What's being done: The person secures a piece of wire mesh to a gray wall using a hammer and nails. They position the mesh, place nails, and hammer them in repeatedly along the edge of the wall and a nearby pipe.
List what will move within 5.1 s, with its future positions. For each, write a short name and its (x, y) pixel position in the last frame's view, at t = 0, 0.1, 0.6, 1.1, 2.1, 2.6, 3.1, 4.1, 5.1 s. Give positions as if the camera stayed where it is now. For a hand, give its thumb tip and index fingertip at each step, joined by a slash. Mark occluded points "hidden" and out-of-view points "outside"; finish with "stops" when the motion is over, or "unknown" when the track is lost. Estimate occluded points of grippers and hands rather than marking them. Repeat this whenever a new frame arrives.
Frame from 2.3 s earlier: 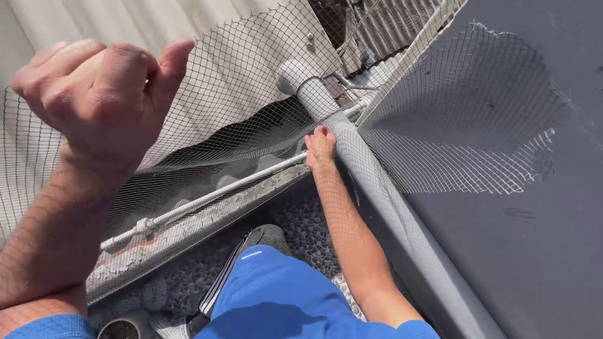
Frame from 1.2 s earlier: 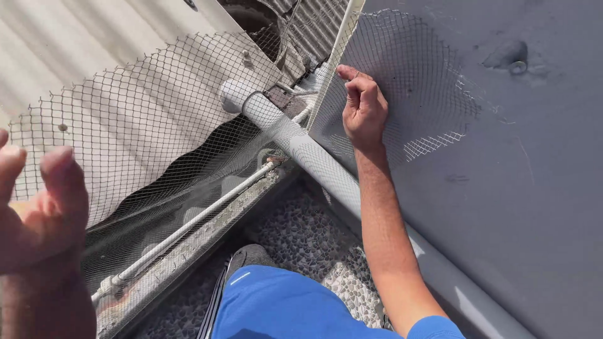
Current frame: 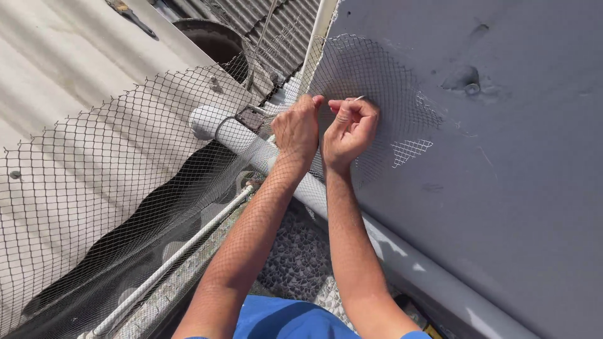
wire mesh sheet: (165, 151) (165, 152) (166, 152) (165, 150) (144, 153) (148, 149) stops
left hand: (323, 99)/(309, 113) (323, 99)/(310, 114) (322, 101)/(310, 118) (317, 109)/(305, 127) (299, 80)/(285, 74) (326, 84)/(303, 72) (336, 68)/(314, 69) (353, 71)/(328, 67) (352, 75)/(326, 69)
right hand: (344, 101)/(340, 108) (345, 108)/(344, 112) (355, 109)/(360, 109) (353, 107)/(359, 109) (355, 110)/(359, 110) (356, 111)/(361, 110) (357, 114)/(358, 110) (351, 116)/(352, 115) (357, 109)/(362, 113)

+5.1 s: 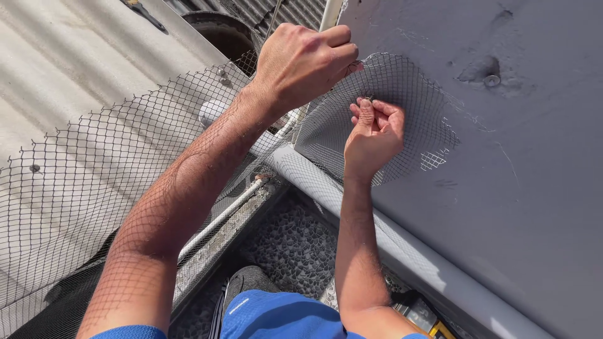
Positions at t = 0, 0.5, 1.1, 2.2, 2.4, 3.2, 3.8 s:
wire mesh sheet: (155, 141) (160, 155) (178, 147) (179, 144) (177, 145) (176, 144) (181, 143)
left hand: (363, 65)/(336, 59) (365, 117)/(357, 80) (363, 85)/(355, 100) (371, 90)/(367, 101) (369, 90)/(364, 106) (366, 95)/(362, 105) (364, 96)/(365, 103)
right hand: (368, 100)/(373, 105) (368, 100)/(374, 106) (365, 93)/(373, 98) (365, 99)/(370, 96) (364, 98)/(367, 96) (365, 97)/(369, 95) (361, 112)/(370, 98)

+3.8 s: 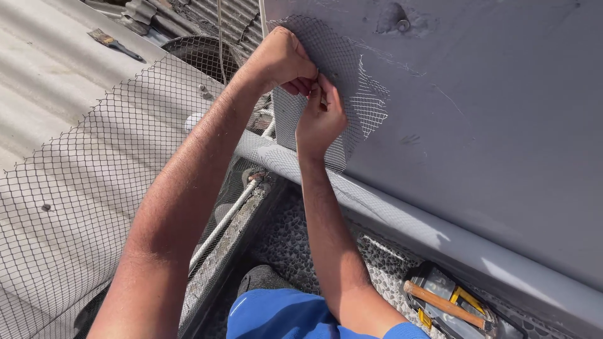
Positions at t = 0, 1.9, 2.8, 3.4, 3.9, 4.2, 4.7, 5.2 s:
wire mesh sheet: (151, 151) hidden (137, 176) (136, 172) (138, 176) (138, 177) stops
claw hammer with wooden handle: (449, 307) (461, 329) (374, 189) (391, 156) (373, 154) (375, 152) (377, 159) (386, 154)
right hand: (316, 92)/(320, 77) (465, 305)/(474, 311) (333, 150)/(331, 117) (359, 132)/(343, 114) (348, 127)/(324, 103) stops

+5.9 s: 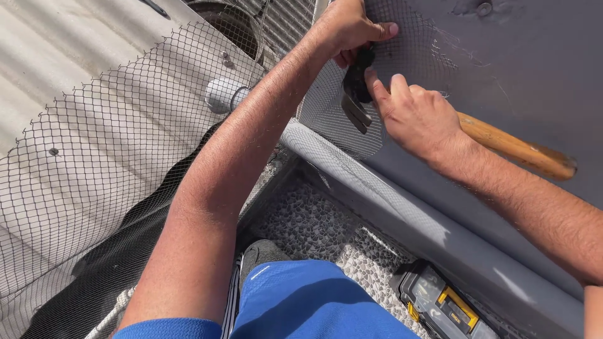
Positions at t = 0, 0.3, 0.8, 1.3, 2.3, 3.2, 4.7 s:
wire mesh sheet: (170, 127) (169, 125) (167, 128) (172, 128) (186, 132) (187, 117) (182, 118)
claw hammer with wooden handle: (456, 122) (458, 125) (458, 131) (461, 131) (459, 128) (465, 135) (464, 129)
left hand: (401, 31)/(365, 49) (400, 30)/(364, 49) (400, 29)/(366, 51) (402, 32)/(364, 57) (358, 69)/(357, 64) (364, 59)/(358, 70) (387, 103)/(366, 68)
right hand: (389, 105)/(365, 79) (392, 101)/(372, 75) (391, 105)/(369, 81) (399, 108)/(376, 82) (400, 104)/(380, 77) (402, 111)/(386, 86) (387, 112)/(368, 81)

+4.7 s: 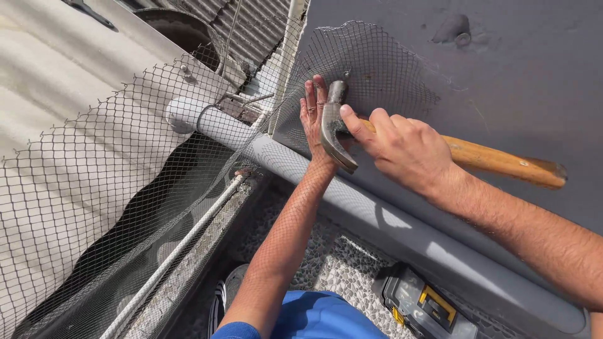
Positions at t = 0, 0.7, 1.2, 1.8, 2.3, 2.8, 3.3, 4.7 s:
wire mesh sheet: (141, 146) (142, 148) (142, 151) (139, 148) (139, 150) (141, 147) (138, 147) (152, 138)
claw hammer with wooden handle: (441, 148) (439, 155) (443, 157) (444, 161) (444, 144) (441, 157) (447, 141) (427, 325)
left hand: (359, 118)/(337, 85) (356, 116)/(328, 84) (360, 117)/(333, 85) (362, 118)/(335, 85) (362, 117)/(330, 85) (364, 117)/(331, 84) (362, 116)/(332, 85) (359, 120)/(325, 89)
right hand: (365, 132)/(345, 102) (367, 139)/(338, 113) (371, 141)/(341, 116) (370, 146)/(341, 121) (373, 130)/(347, 107) (369, 142)/(338, 117) (376, 123)/(349, 97) (422, 305)/(423, 286)

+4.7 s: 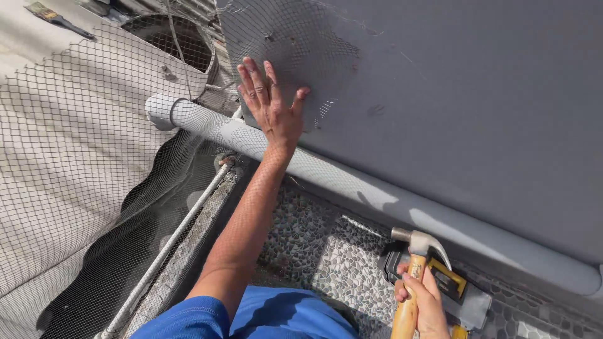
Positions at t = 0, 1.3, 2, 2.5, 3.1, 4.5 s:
wire mesh sheet: (127, 137) (124, 153) (124, 153) (129, 157) (81, 154) (77, 149)
claw hammer with wooden handle: (411, 294) (398, 263) (345, 165) (358, 128) (351, 111) (336, 131)
left hand: (307, 89)/(265, 62) (380, 220)/(372, 198) (260, 134)/(253, 110) (155, 53)/(111, 42) (176, 10)/(146, 31) (176, 10)/(137, 27)
right hand: (405, 275)/(407, 256) (388, 264)/(386, 233) (360, 183)/(365, 150) (376, 145)/(375, 116) (369, 135)/(365, 95) (356, 149)/(345, 112)

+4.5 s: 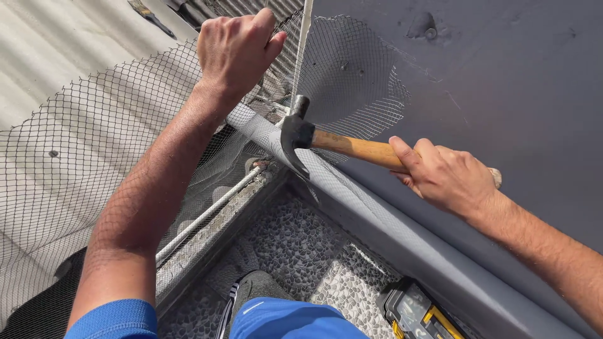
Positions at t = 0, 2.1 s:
claw hammer with wooden handle: (384, 154) (385, 169)
right hand: (398, 174)/(396, 140) (398, 185)/(398, 152)

